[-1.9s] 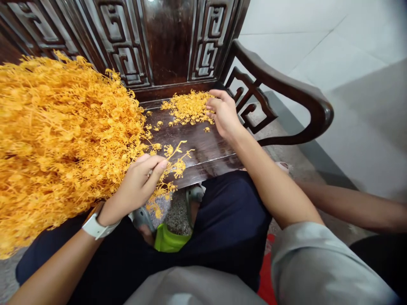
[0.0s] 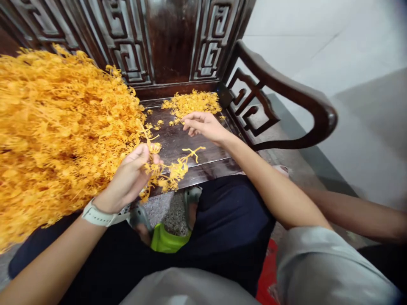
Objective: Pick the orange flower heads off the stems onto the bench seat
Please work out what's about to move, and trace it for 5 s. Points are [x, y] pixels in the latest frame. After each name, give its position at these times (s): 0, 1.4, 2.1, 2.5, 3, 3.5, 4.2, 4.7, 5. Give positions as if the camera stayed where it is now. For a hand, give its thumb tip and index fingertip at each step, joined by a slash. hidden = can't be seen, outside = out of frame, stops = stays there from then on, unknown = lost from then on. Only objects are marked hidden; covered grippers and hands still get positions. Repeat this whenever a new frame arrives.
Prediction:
orange branching flower stem: [162, 169] [169, 179] [156, 165] [153, 155] [150, 165] [125, 164] [147, 167] [135, 165] [151, 189]
orange flower head: hidden hidden hidden hidden [161, 150] [190, 179] hidden hidden hidden
orange flower head: hidden hidden hidden hidden hidden hidden hidden [154, 150] [173, 99]
left hand: [151, 147]/[151, 156] [164, 162]/[162, 163] [135, 138]/[140, 141] [147, 146]/[144, 138] [154, 152]/[144, 147] [120, 138]/[112, 130] [149, 139]/[139, 136] [153, 151]/[150, 145] [159, 176]/[150, 173]
right hand: [182, 122]/[183, 123] [166, 154]/[173, 143] [194, 137]/[194, 131] [191, 115]/[196, 114] [159, 148]/[166, 149] [185, 169]/[182, 169] [153, 170]/[159, 158] [149, 152]/[164, 161] [160, 190]/[174, 184]

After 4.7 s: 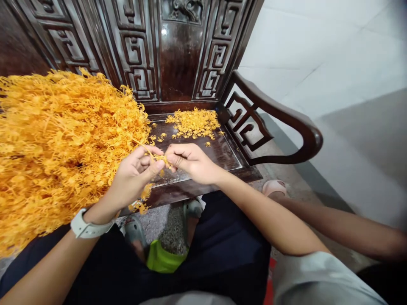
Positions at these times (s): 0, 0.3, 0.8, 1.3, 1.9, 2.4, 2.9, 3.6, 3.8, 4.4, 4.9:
orange branching flower stem: [148, 174] [163, 196] [141, 179] [152, 168] [154, 164] [153, 178] [153, 182] [143, 182] [147, 189] [157, 186] [147, 212]
orange flower head: [167, 161] [185, 118] [211, 57] hidden hidden hidden hidden hidden hidden hidden hidden
orange flower head: hidden hidden hidden hidden [162, 145] [168, 153] [176, 138] [201, 70] hidden hidden hidden
left hand: [165, 162]/[161, 156] [172, 184]/[162, 181] [129, 155]/[129, 151] [136, 139]/[135, 138] [152, 149]/[147, 147] [170, 161]/[164, 164] [163, 161]/[156, 167] [140, 146]/[138, 153] [149, 151]/[146, 156] [173, 170]/[169, 174] [161, 181]/[159, 185]
right hand: [164, 162]/[173, 171] [175, 196]/[184, 193] [209, 101]/[203, 116] [181, 128]/[167, 149] [164, 167]/[161, 145] [171, 155]/[167, 156] [185, 144]/[185, 146] [212, 114]/[214, 116] [197, 128]/[196, 125] [166, 152]/[172, 159] [202, 114]/[204, 122]

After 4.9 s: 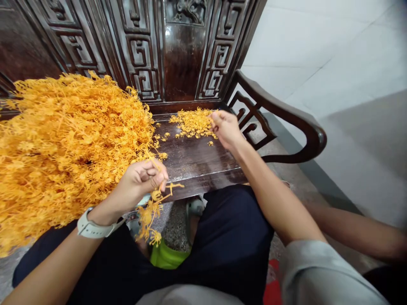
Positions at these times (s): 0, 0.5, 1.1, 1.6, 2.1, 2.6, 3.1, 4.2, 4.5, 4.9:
orange branching flower stem: [153, 203] [156, 185] [163, 175] [156, 188] [143, 179] [150, 174] [145, 170] [186, 152] [185, 162] [175, 166]
orange flower head: hidden hidden [166, 159] [170, 138] [190, 179] [188, 79] hidden hidden hidden hidden
left hand: [167, 175]/[164, 180] [161, 156]/[160, 156] [161, 149]/[153, 152] [163, 149]/[151, 154] [138, 146]/[131, 150] [137, 135]/[142, 143] [133, 134]/[129, 136] [154, 148]/[150, 133] [166, 156]/[164, 139] [142, 136]/[140, 149]
right hand: [205, 113]/[207, 120] [201, 115]/[197, 122] [164, 167]/[167, 155] [161, 143]/[171, 150] [193, 197]/[191, 194] [188, 132]/[183, 133] [154, 186]/[156, 183] [184, 136]/[177, 146] [170, 153]/[168, 161] [166, 155]/[167, 166]

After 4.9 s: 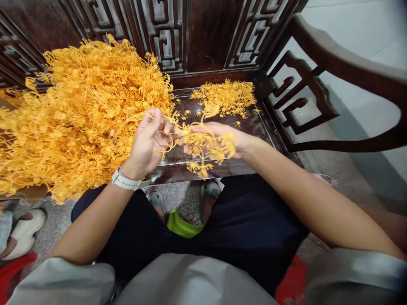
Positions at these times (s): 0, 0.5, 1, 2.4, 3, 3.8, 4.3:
orange branching flower stem: [197, 142] [181, 135] [208, 147] [176, 134] [157, 148] [168, 144] [180, 153]
left hand: [162, 107]/[160, 122] [165, 111]/[163, 123] [176, 114]/[167, 129] [159, 108]/[166, 110] [131, 105]/[143, 121] [146, 110]/[161, 119] [158, 117]/[167, 129]
right hand: [189, 129]/[188, 143] [183, 142]/[190, 130] [207, 101]/[208, 110] [197, 135]/[192, 123] [250, 83]/[255, 92] [206, 110]/[202, 112] [192, 131]/[198, 136]

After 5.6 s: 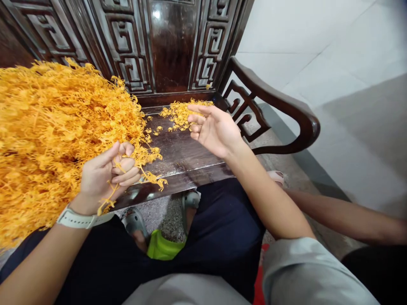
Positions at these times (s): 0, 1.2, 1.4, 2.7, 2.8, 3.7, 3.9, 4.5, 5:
orange branching flower stem: [139, 168] [157, 182] [154, 185] [143, 175] [143, 174] [141, 178] [141, 176] [138, 179] [142, 177]
orange flower head: hidden hidden hidden [167, 161] [167, 159] [196, 114] [157, 31] hidden hidden
left hand: [121, 147]/[126, 156] [155, 168]/[152, 182] [151, 173]/[153, 188] [115, 146]/[109, 167] [112, 146]/[107, 167] [121, 160]/[126, 181] [125, 157]/[130, 175] [116, 155]/[110, 179] [124, 166]/[115, 182]
right hand: [198, 102]/[191, 109] [194, 105]/[198, 114] [186, 135]/[186, 137] [166, 169]/[163, 166] [166, 159]/[167, 159] [205, 120]/[202, 127] [199, 114]/[198, 115] [150, 160]/[148, 163] [162, 146]/[174, 153]

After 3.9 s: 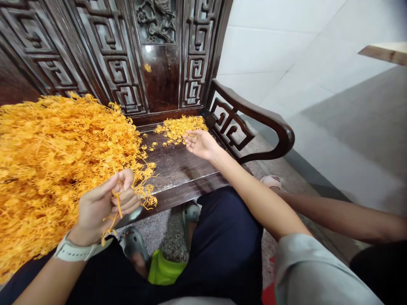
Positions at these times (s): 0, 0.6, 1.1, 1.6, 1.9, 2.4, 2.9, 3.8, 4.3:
orange branching flower stem: [137, 191] [134, 194] [138, 191] [149, 175] [148, 170] [143, 168] [150, 206] [136, 185] [136, 191]
left hand: [122, 174]/[126, 190] [114, 173]/[108, 195] [121, 182]/[113, 198] [141, 181]/[134, 197] [139, 177]/[132, 193] [135, 178]/[127, 196] [130, 203]/[122, 224] [120, 177]/[113, 194] [117, 181]/[104, 196]
right hand: [190, 130]/[189, 130] [145, 175]/[144, 178] [156, 161]/[168, 167] [159, 135]/[167, 147] [157, 125]/[163, 138] [153, 122]/[160, 135] unknown

